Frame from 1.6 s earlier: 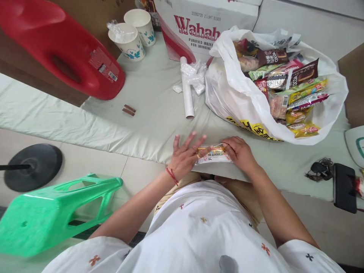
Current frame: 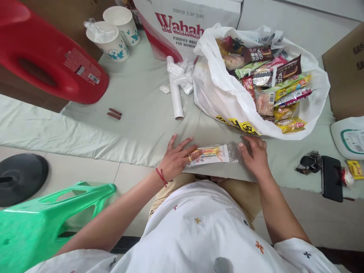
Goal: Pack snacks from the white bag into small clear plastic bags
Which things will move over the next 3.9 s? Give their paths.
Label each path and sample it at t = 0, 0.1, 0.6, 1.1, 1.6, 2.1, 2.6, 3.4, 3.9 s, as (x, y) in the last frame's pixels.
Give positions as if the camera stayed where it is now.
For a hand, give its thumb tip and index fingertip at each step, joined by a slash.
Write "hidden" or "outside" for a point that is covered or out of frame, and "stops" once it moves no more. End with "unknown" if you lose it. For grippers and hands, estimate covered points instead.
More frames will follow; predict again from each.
white snack packet in clear plastic wrap: (209, 155) (209, 155) (204, 157) (201, 156) (205, 155) (207, 154) (207, 153) (197, 152) (204, 152)
left hand: (185, 155)/(204, 152) (186, 155)/(204, 152) (190, 158)/(207, 155) (188, 158)/(183, 159) (194, 152)/(193, 156) (196, 164)/(200, 148) (210, 169)/(207, 148) (189, 147)/(189, 146) (207, 156)/(211, 150)
right hand: (237, 146)/(238, 141) (234, 150)/(236, 147) (210, 151)/(210, 151) (209, 157)/(206, 147) (210, 157)/(201, 149) (208, 163)/(204, 147) (208, 164)/(204, 148) (202, 153)/(196, 146) (207, 153)/(202, 139)

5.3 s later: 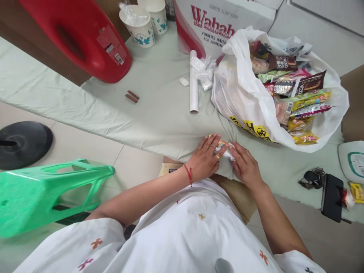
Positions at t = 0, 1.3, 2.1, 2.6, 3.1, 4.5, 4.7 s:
white snack packet in clear plastic wrap: (225, 149) (221, 154) (221, 148) (234, 167) outside hidden hidden
clear plastic sheet: hidden hidden hidden hidden hidden (225, 126) (231, 147)
left hand: (217, 159)/(226, 144) (229, 146)/(221, 142) (217, 138)/(213, 139) (225, 148)/(222, 148) (206, 148)/(203, 152) (222, 119)/(215, 131) (230, 142)/(222, 152)
right hand: (234, 159)/(229, 146) (224, 151)/(222, 143) (228, 157)/(227, 152) (244, 173)/(241, 168) outside (250, 165)/(247, 164) (236, 150)/(235, 146)

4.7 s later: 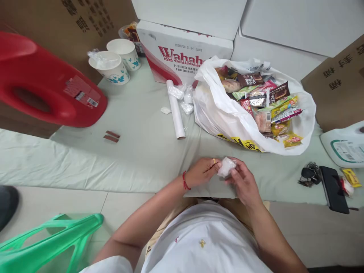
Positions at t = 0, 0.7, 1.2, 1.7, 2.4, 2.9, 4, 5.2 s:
clear plastic sheet: (226, 167) (227, 155) (219, 160) (225, 157) (220, 162) (218, 161) (253, 166) (240, 173)
left hand: (224, 164)/(219, 174) (217, 153)/(213, 157) (225, 163)/(214, 166) (223, 161)/(214, 167) (219, 156)/(213, 159) (208, 155)/(205, 150) (212, 152)/(210, 155) (217, 153)/(204, 157)
right hand: (232, 170)/(230, 163) (229, 160)/(230, 154) (219, 167)/(222, 161) (235, 160)/(236, 153) (226, 166)/(229, 158) (238, 158)/(238, 161) (281, 171)/(283, 172) (284, 186)/(281, 181)

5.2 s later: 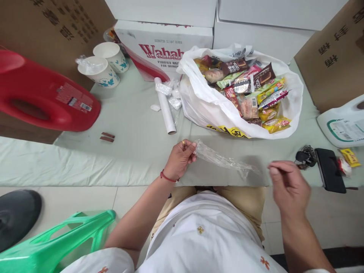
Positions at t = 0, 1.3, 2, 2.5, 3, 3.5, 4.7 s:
clear plastic sheet: (225, 160) (224, 172) (215, 168) (228, 166) (227, 163) (225, 162) (220, 162)
left hand: (200, 142)/(192, 148) (207, 169)/(202, 166) (214, 153)/(208, 156) (208, 159)/(202, 162) (195, 154)/(189, 156) (194, 150)/(190, 155) (191, 157)/(190, 162)
right hand: (268, 169)/(266, 164) (221, 159)/(218, 158) (217, 165)/(215, 164) (250, 149)/(245, 153) (256, 147)/(254, 151) (252, 139)/(250, 145) (268, 148)/(264, 146)

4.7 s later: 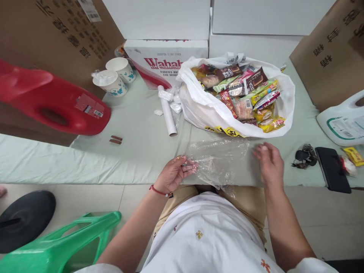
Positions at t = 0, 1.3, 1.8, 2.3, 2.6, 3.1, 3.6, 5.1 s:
clear plastic sheet: (219, 162) (223, 166) (225, 162) (227, 162) (222, 160) (218, 158) stops
left hand: (190, 155)/(189, 161) (198, 158)/(200, 155) (199, 157)/(193, 142) (203, 162)/(202, 145) (201, 152)/(200, 138) (201, 142)/(202, 132) (200, 138)/(202, 129) (200, 148)/(200, 135)
right hand: (263, 146)/(261, 145) (247, 179)/(250, 171) (267, 170)/(267, 169) unknown

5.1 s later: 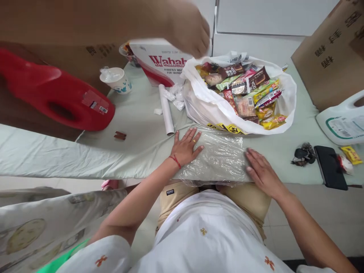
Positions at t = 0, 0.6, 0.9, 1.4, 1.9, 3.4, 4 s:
bunch of white, green and yellow snack packets: hidden hidden hidden hidden (252, 84) (211, 158) (210, 155)
right hand: (247, 168)/(243, 154) (245, 111)/(242, 101) (260, 114)/(254, 111) (258, 92)/(267, 96) (255, 102)/(252, 93) (204, 151)/(210, 156) (212, 149)/(215, 144)

